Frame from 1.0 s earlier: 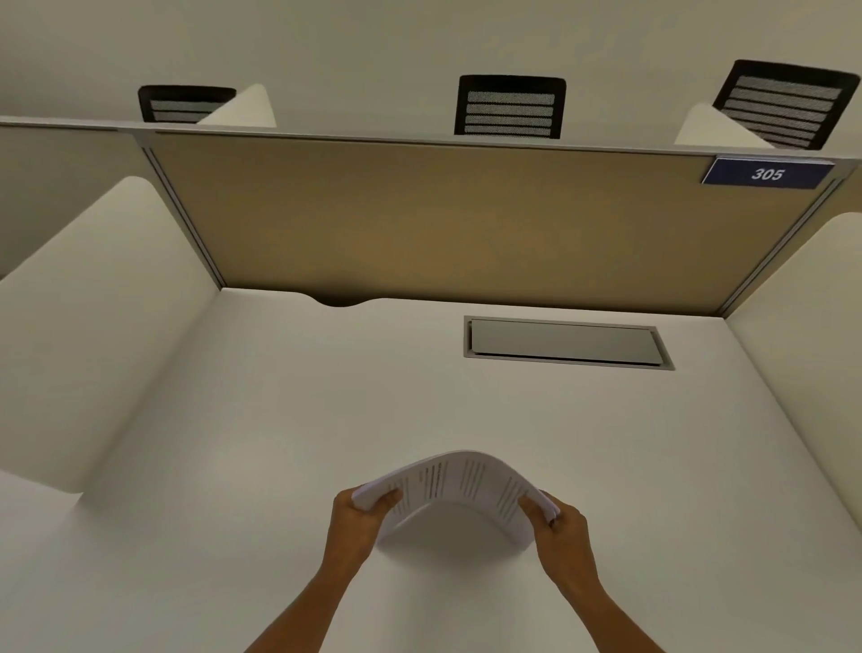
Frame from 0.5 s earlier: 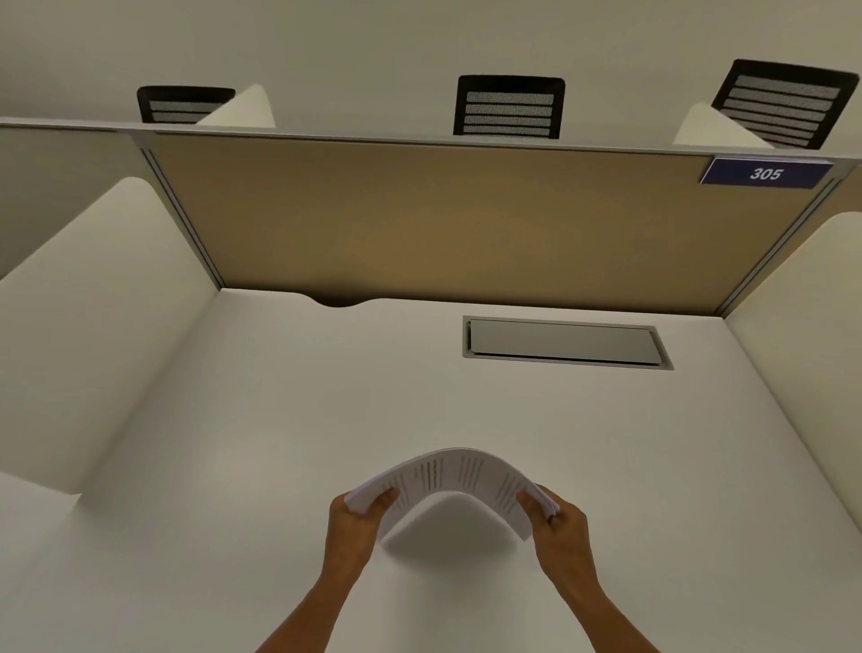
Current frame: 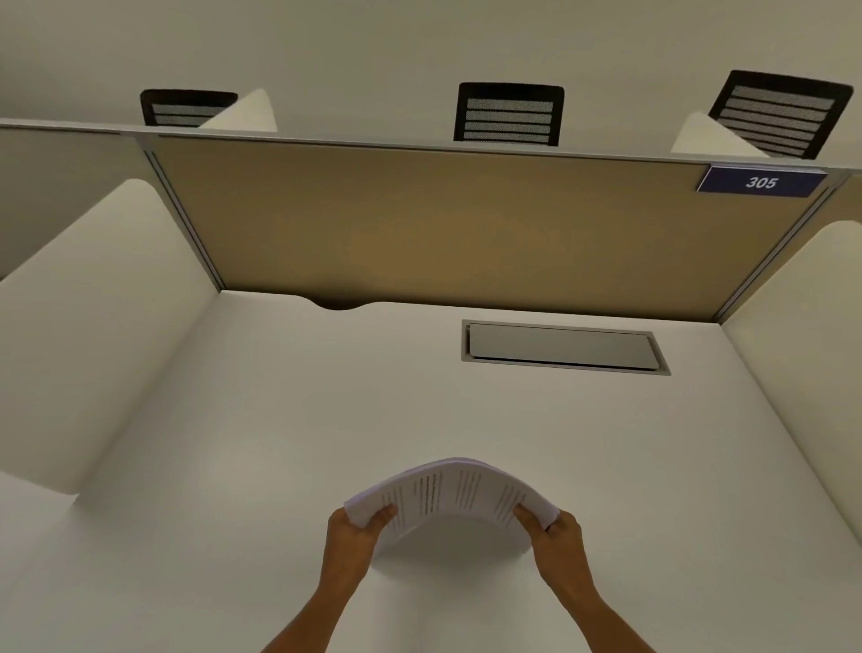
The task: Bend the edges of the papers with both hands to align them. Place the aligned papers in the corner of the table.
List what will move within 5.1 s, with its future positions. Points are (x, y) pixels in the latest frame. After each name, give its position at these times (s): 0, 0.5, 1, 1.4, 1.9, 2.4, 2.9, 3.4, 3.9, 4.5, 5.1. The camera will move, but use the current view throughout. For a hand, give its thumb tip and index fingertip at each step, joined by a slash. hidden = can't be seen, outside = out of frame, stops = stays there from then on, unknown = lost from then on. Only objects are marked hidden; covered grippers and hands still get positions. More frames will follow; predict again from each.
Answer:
stack of printed white papers: (451, 489) (450, 490) (448, 495) (460, 511) (463, 530) (454, 515) (409, 485) (308, 438) (247, 386) (236, 367) (239, 363)
left hand: (392, 510)/(386, 493) (390, 514)/(383, 497) (391, 519)/(382, 507) (381, 513)/(360, 481) (428, 516)/(425, 499) (427, 518)/(426, 507) (372, 499)/(369, 492) (258, 475)/(261, 471) (198, 422)/(191, 424) (197, 398)/(178, 396) (193, 389)/(194, 371)
right hand: (522, 509)/(515, 509) (521, 518)/(517, 510) (517, 506)/(514, 507) (525, 474)/(516, 473) (510, 475)/(500, 476) (547, 462)/(535, 456) (474, 528)/(461, 523) (360, 477)/(354, 471) (288, 423)/(289, 417) (272, 390)/(270, 388) (266, 382)/(263, 382)

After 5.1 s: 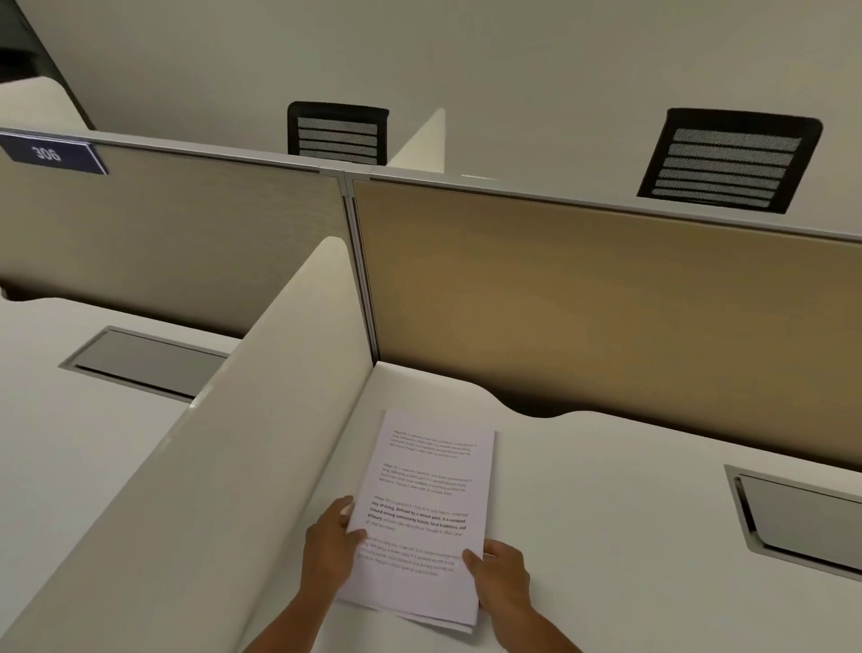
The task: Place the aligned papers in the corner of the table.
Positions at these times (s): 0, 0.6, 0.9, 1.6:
left hand: (359, 540)/(358, 505) (357, 525)/(352, 521) (357, 518)/(351, 521) (349, 520)/(345, 528)
right hand: (467, 556)/(462, 554) (459, 575)/(461, 559) (450, 567)/(461, 563) (441, 569)/(456, 567)

